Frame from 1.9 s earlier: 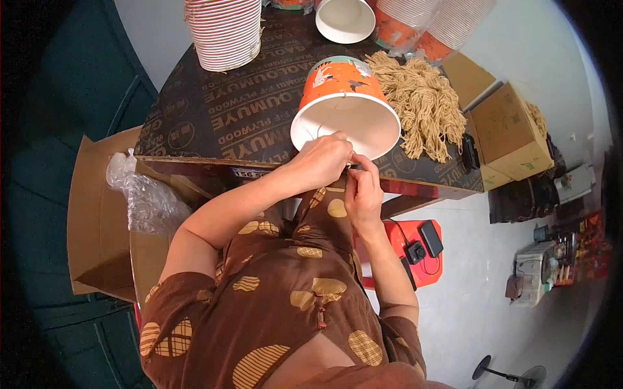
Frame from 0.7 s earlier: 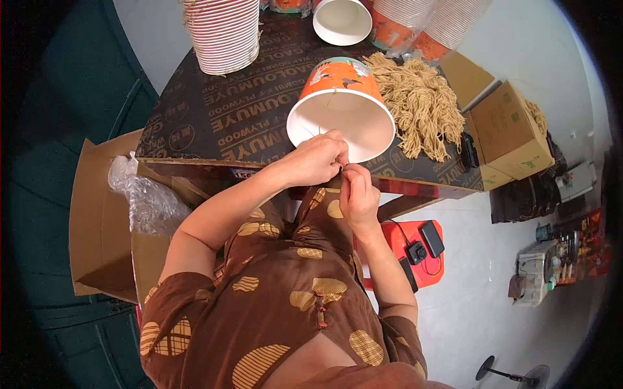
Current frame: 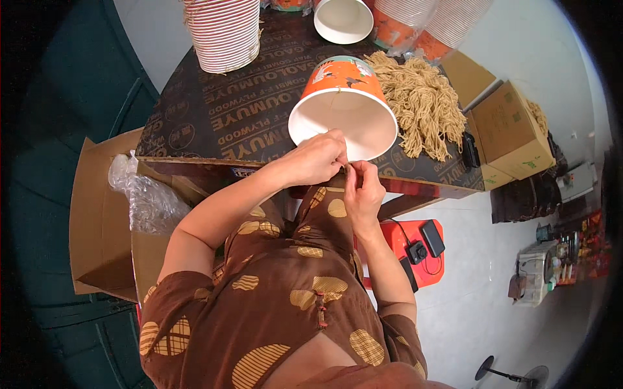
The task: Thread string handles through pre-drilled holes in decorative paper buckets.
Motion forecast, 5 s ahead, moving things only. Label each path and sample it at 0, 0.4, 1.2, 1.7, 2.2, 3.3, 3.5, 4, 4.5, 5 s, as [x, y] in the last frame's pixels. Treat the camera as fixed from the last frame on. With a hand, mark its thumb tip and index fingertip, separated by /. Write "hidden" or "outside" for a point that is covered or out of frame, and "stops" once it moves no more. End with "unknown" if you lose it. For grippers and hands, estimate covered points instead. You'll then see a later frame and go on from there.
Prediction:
orange patterned paper bucket: [343, 109] [343, 109] [342, 108] [342, 108] [342, 108] [342, 108] [343, 108] [342, 108] [347, 112] [356, 115]
left hand: [334, 163]/[336, 161] [335, 163]/[335, 161] [335, 163]/[337, 161] [336, 162]/[337, 160] [336, 160]/[335, 161] [340, 152]/[337, 153] [339, 149]/[336, 151] [340, 148]/[337, 150] [337, 144]/[335, 147] [339, 154]/[338, 154]
right hand: [349, 167]/[355, 166] [346, 168]/[352, 167] [344, 168]/[351, 167] [344, 168]/[352, 168] [347, 176]/[354, 167] [355, 166]/[353, 166] [349, 176]/[356, 170] [349, 174]/[352, 172] [346, 180]/[348, 180] [350, 174]/[352, 167]

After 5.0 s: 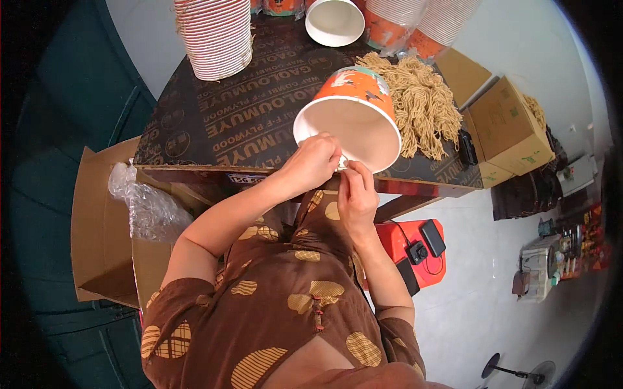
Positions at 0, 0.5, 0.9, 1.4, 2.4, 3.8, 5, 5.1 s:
orange patterned paper bucket: [349, 118] [348, 118] [346, 117] [351, 117] [358, 117] [366, 120] [361, 117] [356, 115]
tan string handle: [324, 133] [319, 136] [324, 136] [329, 140] [333, 140] stops
left hand: [334, 157]/[332, 157] [339, 161]/[341, 158] [332, 162]/[334, 160] [329, 173]/[329, 170] [331, 169]/[332, 167] [332, 173]/[341, 163] [328, 174]/[340, 166] [326, 173]/[337, 166]
right hand: [345, 177]/[347, 170] [341, 177]/[346, 174] [341, 176]/[345, 174] [343, 173]/[347, 169] [340, 176]/[344, 170] [343, 175]/[345, 169] [358, 179]/[360, 168] [359, 178]/[361, 166]

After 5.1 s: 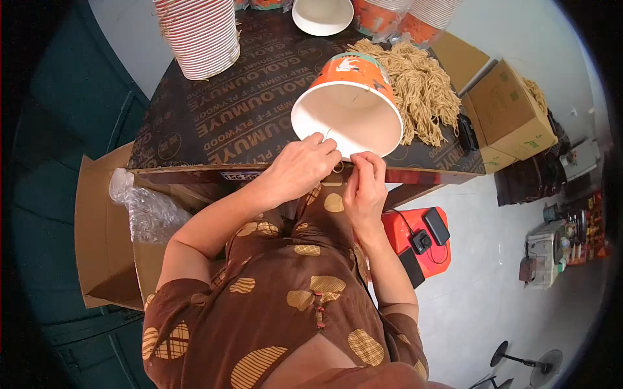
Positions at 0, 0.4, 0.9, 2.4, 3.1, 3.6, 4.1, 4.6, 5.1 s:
orange patterned paper bucket: [349, 104] [346, 103] [345, 103] [347, 105] [338, 105] [329, 104] [337, 107] stops
tan string handle: [329, 130] [324, 126] [320, 128] [321, 127] [317, 127] [311, 126] [309, 125] [341, 147] [341, 147]
left hand: [321, 165]/[331, 157] [325, 156]/[324, 152] [325, 156]/[323, 151] [331, 150]/[332, 147] [328, 148]/[325, 146] [327, 147]/[322, 146] [326, 145]/[322, 144] [337, 151]/[334, 151] [340, 152]/[336, 151]
right hand: [355, 169]/[356, 157] [350, 168]/[351, 156] [340, 169]/[343, 157] [339, 163]/[345, 157] [341, 171]/[350, 167] [345, 171]/[347, 173] [344, 175]/[346, 179] stops

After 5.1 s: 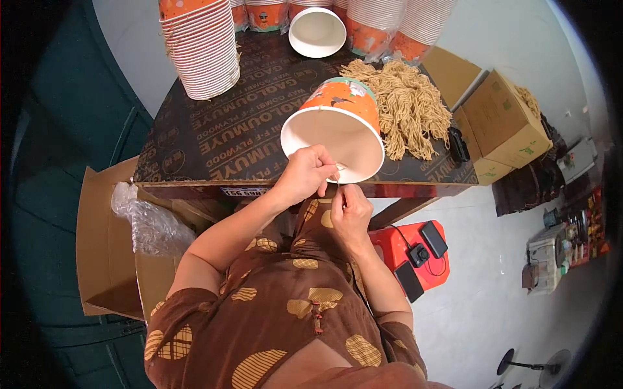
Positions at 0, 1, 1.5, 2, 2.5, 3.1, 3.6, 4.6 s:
orange patterned paper bucket: [334, 128] [350, 135] [350, 135] [351, 135] [341, 130] [348, 133] stops
tan string handle: [336, 164] [341, 169] [342, 170] [341, 169] [331, 161] [333, 167] [323, 154] [325, 154]
left hand: [334, 168]/[330, 168] [336, 170]/[332, 171] [336, 171]/[332, 172] [335, 172]/[331, 171] [329, 179]/[329, 177] [326, 184]/[327, 177] stops
right hand: [339, 191]/[342, 195] [340, 190]/[341, 186] [341, 195]/[345, 190] [337, 189]/[340, 185] stops

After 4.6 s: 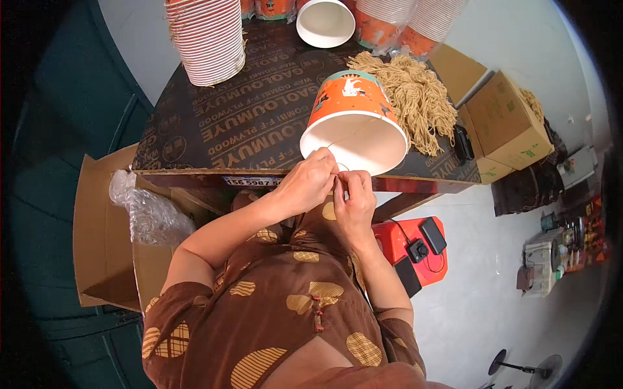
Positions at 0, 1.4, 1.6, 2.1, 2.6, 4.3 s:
orange patterned paper bucket: [353, 124] [352, 123] [352, 124] [349, 123] [348, 123] [282, 106]
tan string handle: [330, 145] [330, 145] [329, 145] [334, 147] [333, 149] [308, 139]
left hand: [330, 176]/[330, 172] [331, 178]/[331, 174] [330, 178]/[329, 175] [327, 180]/[324, 178] [323, 183]/[323, 180] [243, 106]/[236, 99]
right hand: [338, 181]/[343, 175] [344, 180]/[342, 175] [343, 181]/[343, 177] [348, 178]/[352, 175] [351, 175]/[355, 172] [371, 151]/[369, 153]

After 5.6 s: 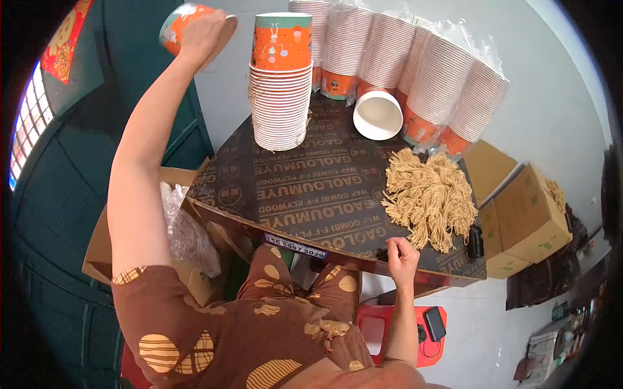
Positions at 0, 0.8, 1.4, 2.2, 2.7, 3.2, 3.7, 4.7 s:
orange patterned paper bucket: [195, 32] [262, 15] [282, 34] [273, 41] stops
left hand: [217, 24]/[216, 22] [307, 8]/[303, 6] [312, 6]/outside [314, 46]/[313, 27] [354, 104]/[354, 102] [369, 100]/[369, 96] [369, 103]/[369, 98] [361, 111]/[359, 108]

